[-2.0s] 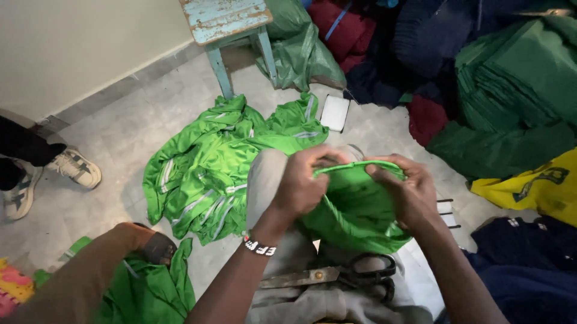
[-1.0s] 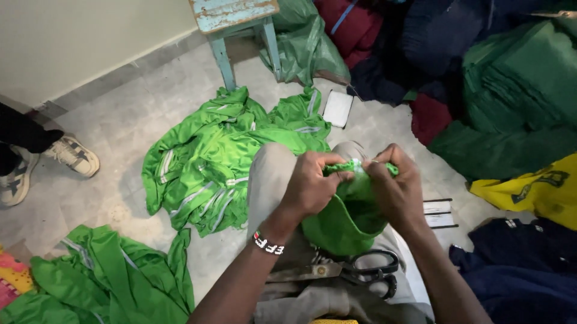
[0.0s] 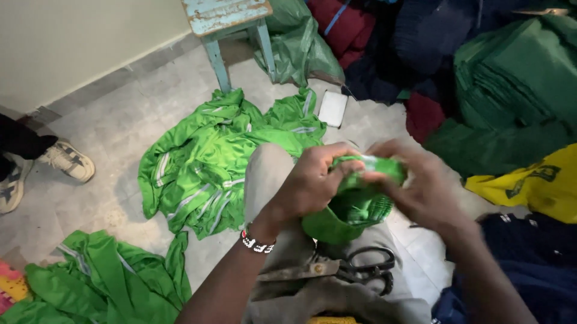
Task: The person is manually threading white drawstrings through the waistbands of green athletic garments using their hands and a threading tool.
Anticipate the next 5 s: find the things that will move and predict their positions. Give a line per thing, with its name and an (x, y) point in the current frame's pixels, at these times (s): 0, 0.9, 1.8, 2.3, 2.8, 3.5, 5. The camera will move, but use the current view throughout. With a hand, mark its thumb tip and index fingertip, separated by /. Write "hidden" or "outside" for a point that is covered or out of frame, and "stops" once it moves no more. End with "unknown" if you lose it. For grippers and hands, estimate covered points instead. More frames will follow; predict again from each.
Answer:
green athletic pants with white stripes: (352, 200) (357, 196) (355, 208) (346, 194) (345, 199) (359, 188) (369, 200)
white drawstring: hidden hidden hidden hidden hidden (395, 201) (345, 201)
left hand: (355, 161)/(355, 170) (344, 181)/(347, 181) (335, 188)/(350, 186) (328, 174)/(332, 174) (340, 173)/(339, 166) (324, 166)/(324, 170) (340, 184)/(346, 161)
right hand: (375, 175)/(382, 151) (370, 169)/(366, 160) (362, 173)/(367, 180) (366, 167)/(374, 169) (342, 154)/(348, 172) (423, 173)/(426, 176) (366, 173)/(367, 162)

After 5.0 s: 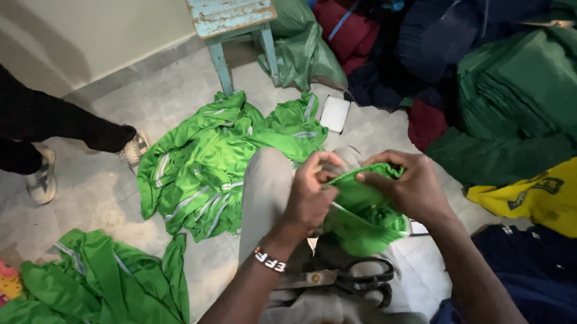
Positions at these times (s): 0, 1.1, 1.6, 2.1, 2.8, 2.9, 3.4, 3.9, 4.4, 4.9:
green athletic pants with white stripes: (365, 207) (366, 213) (385, 195) (409, 209) (403, 211) (401, 211) (387, 200) (385, 197) (388, 211) (399, 223)
white drawstring: (341, 207) hidden hidden hidden hidden hidden (362, 224) (411, 239) (413, 246) (428, 264)
thin metal threading tool: hidden hidden hidden hidden hidden hidden hidden hidden (385, 157) (409, 168)
left hand: (337, 189)/(343, 166) (360, 177)/(353, 183) (393, 192)/(394, 194) (400, 161)/(399, 160) (396, 168)/(400, 164) (400, 172)/(406, 166) (376, 181)/(387, 173) (352, 176)/(371, 166) (394, 180)/(393, 185) (416, 195)/(386, 205)
right hand: (363, 179)/(364, 168) (404, 175)/(400, 186) (435, 176)/(434, 174) (405, 194)/(416, 151) (402, 169)/(407, 154) (391, 172)/(397, 151) (414, 165)/(416, 164) (407, 171)/(415, 170) (401, 152)/(398, 170) (445, 184)/(428, 203)

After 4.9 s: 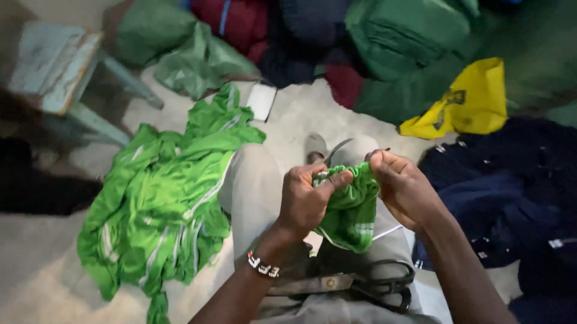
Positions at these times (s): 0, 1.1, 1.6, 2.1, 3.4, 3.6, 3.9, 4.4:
green athletic pants with white stripes: (348, 205) (465, 215) (428, 201) (418, 210) (398, 204) (403, 188) (387, 192) (416, 191)
white drawstring: (386, 233) (420, 234) (422, 213) (398, 234) (437, 252) (442, 254) (407, 251) (419, 261)
thin metal threading tool: (337, 148) hidden hidden hidden (385, 177) (394, 167) (409, 183) (471, 180)
left hand: (352, 174)/(329, 193) (455, 181)/(441, 194) (402, 175)/(433, 161) (421, 184)/(419, 176) (388, 175)/(375, 149) (407, 182)/(402, 157) (401, 162)/(407, 167) (422, 208)/(427, 168)
right hand: (374, 151)/(367, 173) (458, 232)/(486, 172) (451, 175)/(457, 168) (419, 191)/(424, 173) (431, 180)/(424, 196) (432, 181)/(422, 196) (425, 183)/(410, 170) (473, 169)/(429, 166)

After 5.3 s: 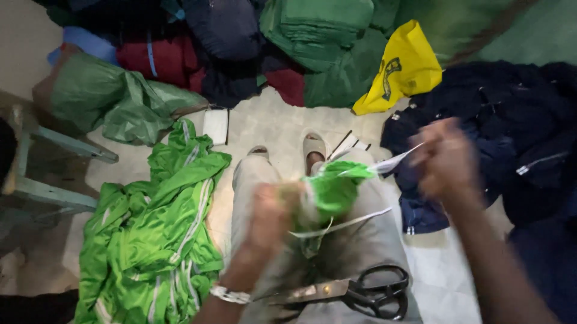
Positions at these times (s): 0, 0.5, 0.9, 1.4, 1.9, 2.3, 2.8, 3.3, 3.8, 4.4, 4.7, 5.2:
green athletic pants with white stripes: (332, 191) (262, 201) (321, 188) (347, 181) (314, 177) (325, 174) (336, 171) (340, 209) (350, 217) (316, 192) (361, 197) (347, 186)
white drawstring: (347, 222) (291, 232) (298, 157) (333, 197) (308, 185) (339, 178) (344, 185) (292, 176) (248, 168) (265, 189) (307, 201) (333, 180)
thin metal threading tool: (418, 146) (515, 190) (493, 170) (441, 123) (378, 112) hidden hidden hidden hidden hidden hidden hidden
left hand: (313, 192)/(319, 204) (212, 181)/(218, 180) (326, 206)/(341, 192) (296, 178)/(302, 170) (285, 163)/(282, 158) (263, 161)/(268, 162) (305, 142)/(305, 148) (235, 136)/(235, 137) (212, 115)/(228, 113) (189, 119)/(199, 114) (270, 137)/(274, 145) (341, 167)/(341, 176)
right hand: (431, 126)/(428, 137) (523, 174)/(524, 169) (360, 190)/(382, 178) (399, 166)/(427, 147) (341, 150)/(361, 134) (391, 190)/(394, 178) (375, 177)/(388, 158) (427, 278)/(435, 256) (495, 312)/(485, 304) (420, 276)/(422, 261) (460, 230)/(475, 226) (374, 314)/(368, 294)

